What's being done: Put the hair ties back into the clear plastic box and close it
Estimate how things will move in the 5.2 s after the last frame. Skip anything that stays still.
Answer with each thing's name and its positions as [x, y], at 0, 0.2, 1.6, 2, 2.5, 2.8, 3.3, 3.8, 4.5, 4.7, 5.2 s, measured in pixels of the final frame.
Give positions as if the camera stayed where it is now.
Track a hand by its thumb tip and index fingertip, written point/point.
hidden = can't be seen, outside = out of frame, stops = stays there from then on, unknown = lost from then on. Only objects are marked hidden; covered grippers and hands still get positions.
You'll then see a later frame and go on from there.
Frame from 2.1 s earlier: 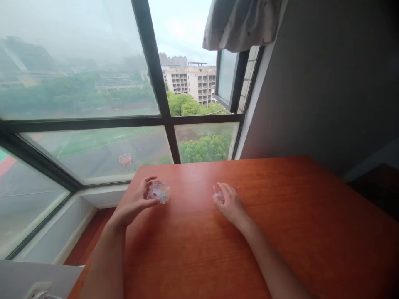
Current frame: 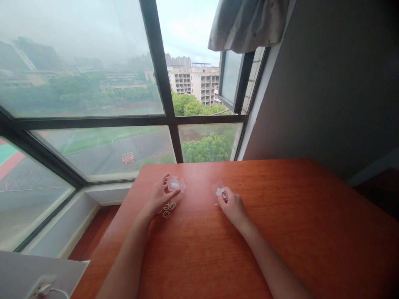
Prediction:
clear plastic lid: [219, 194] [215, 196] [195, 183] stops
left hand: [179, 189]/[171, 175] [177, 189]/[172, 181] [213, 210]/[218, 211] [212, 211]/[218, 211] [212, 210]/[218, 211] [212, 210]/[218, 211] [212, 211]/[217, 211] [212, 211]/[217, 212] [208, 206]/[209, 209] [172, 185]/[172, 186] [169, 187]/[169, 180]
right hand: [221, 195]/[219, 196] [219, 196]/[219, 191] [215, 200]/[216, 208] [215, 201]/[216, 208] [215, 201]/[216, 208] [215, 201]/[215, 208] [215, 201]/[215, 208] [215, 200]/[215, 208] [214, 201]/[215, 208] [213, 201]/[215, 209] [214, 200]/[213, 206]

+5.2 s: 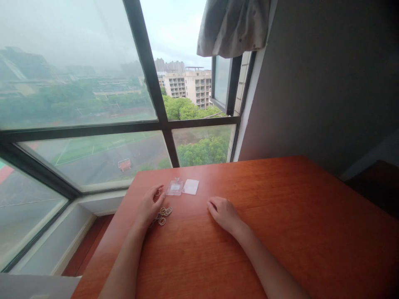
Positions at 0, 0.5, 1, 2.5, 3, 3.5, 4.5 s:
clear plastic box: [175, 188] [199, 191] [203, 195] [203, 195] [203, 195] [203, 195] [199, 198]
clear plastic lid: [191, 187] [213, 184] [219, 186] [218, 191] [218, 191] [218, 191] [214, 195]
bunch of colored hair ties: [161, 215] [180, 229] [187, 222] [201, 225] [207, 223] stops
left hand: [165, 193]/[164, 186] [195, 205]/[198, 197] [180, 198]/[182, 191] [191, 232]/[190, 230] [198, 216]/[201, 210] [198, 214]/[202, 208] [191, 207]/[193, 209]
right hand: [210, 203]/[210, 209] [214, 201]/[211, 191] [220, 200]/[215, 191] [212, 218]/[209, 216] [217, 218]/[211, 217] [218, 207]/[213, 206] [217, 204]/[214, 206]

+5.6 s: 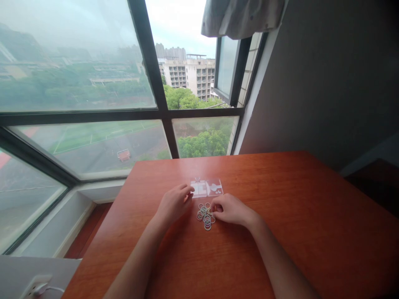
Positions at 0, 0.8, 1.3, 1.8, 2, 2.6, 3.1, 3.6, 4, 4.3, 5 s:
small pale hair tie: [211, 211] [205, 195] [191, 183] hidden hidden hidden hidden hidden hidden hidden hidden
small pale hair tie: hidden hidden hidden [210, 210] [210, 211] [209, 201] [209, 195] [190, 183] hidden hidden hidden
small pale hair tie: hidden hidden hidden hidden hidden hidden hidden [208, 205] [208, 205] [209, 206] [208, 194]
left hand: [190, 195]/[194, 195] [199, 194]/[201, 196] [190, 183]/[191, 182] [190, 181]/[190, 180] [190, 179]/[191, 178] [193, 186]/[194, 185] [207, 196]/[208, 199] [189, 182]/[189, 184] [191, 184]/[192, 184] [191, 183]/[191, 184] [201, 192]/[203, 194]
right hand: [217, 214]/[214, 215] [211, 198]/[210, 198] [215, 201]/[212, 201] [214, 212]/[212, 211] [214, 212]/[212, 211] [212, 202]/[213, 203] [211, 195]/[213, 195] [214, 203]/[212, 204] [211, 206]/[212, 206] [212, 206]/[211, 206] [211, 195]/[211, 197]

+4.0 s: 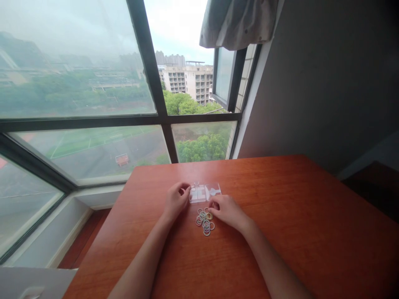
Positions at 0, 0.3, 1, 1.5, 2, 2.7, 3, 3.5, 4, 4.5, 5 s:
small pale hair tie: [208, 210] [208, 210] [207, 199] [207, 199] [190, 188] hidden hidden hidden hidden hidden hidden
small pale hair tie: hidden hidden hidden hidden [200, 212] [202, 210] [202, 210] [204, 205] [205, 198] [206, 198] [193, 190]
left hand: [190, 188]/[191, 189] [190, 188]/[190, 188] [201, 197]/[203, 199] [203, 200]/[205, 202] [189, 187]/[189, 188] [189, 188]/[189, 188] [190, 189]/[191, 189] [193, 190]/[194, 190] [202, 199]/[204, 201] [202, 200]/[204, 200] [192, 189]/[193, 190]
right hand: [210, 210]/[211, 211] [211, 211]/[210, 211] [210, 200]/[210, 201] [210, 200]/[210, 201] [210, 205]/[208, 206] [204, 209]/[205, 208] [205, 210]/[202, 211] [207, 206]/[206, 208] [210, 199]/[209, 201] [210, 199]/[209, 200] [210, 200]/[208, 197]

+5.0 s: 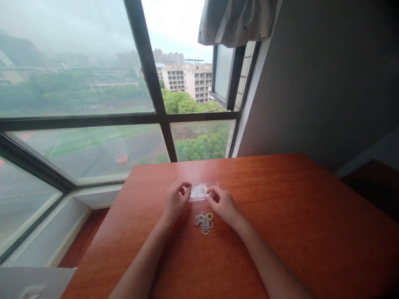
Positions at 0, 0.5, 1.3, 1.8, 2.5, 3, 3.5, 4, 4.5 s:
small yellow hair tie: hidden [211, 224] [213, 224] [207, 200] [196, 192] [191, 187] hidden hidden hidden
right hand: [209, 198]/[207, 196] [209, 202]/[207, 202] [216, 225]/[216, 224] [210, 201]/[211, 203] [213, 197]/[209, 192] [212, 199]/[208, 194] [211, 205]/[208, 203] [201, 219]/[195, 218] [202, 221]/[199, 221]

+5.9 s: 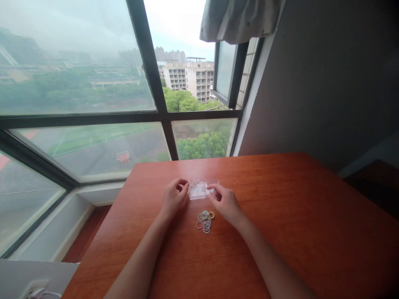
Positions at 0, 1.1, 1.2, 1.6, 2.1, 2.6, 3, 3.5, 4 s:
small pale hair tie: hidden [211, 213] [211, 214] [212, 214] [208, 194] [208, 196] [197, 188] [196, 186] hidden
left hand: [188, 185]/[188, 186] [193, 187]/[194, 186] [193, 187]/[194, 186] [193, 188]/[194, 187] [202, 193]/[202, 195] [207, 198]/[206, 200] [196, 189]/[196, 190] [193, 187]/[194, 186] [190, 187]/[191, 187]
right hand: [210, 196]/[207, 191] [213, 213]/[211, 212] [213, 214]/[213, 214] [216, 214]/[214, 216] [213, 196]/[212, 196] [212, 196]/[211, 197] [213, 197]/[211, 198] [215, 206]/[212, 208] [215, 219]/[211, 216]

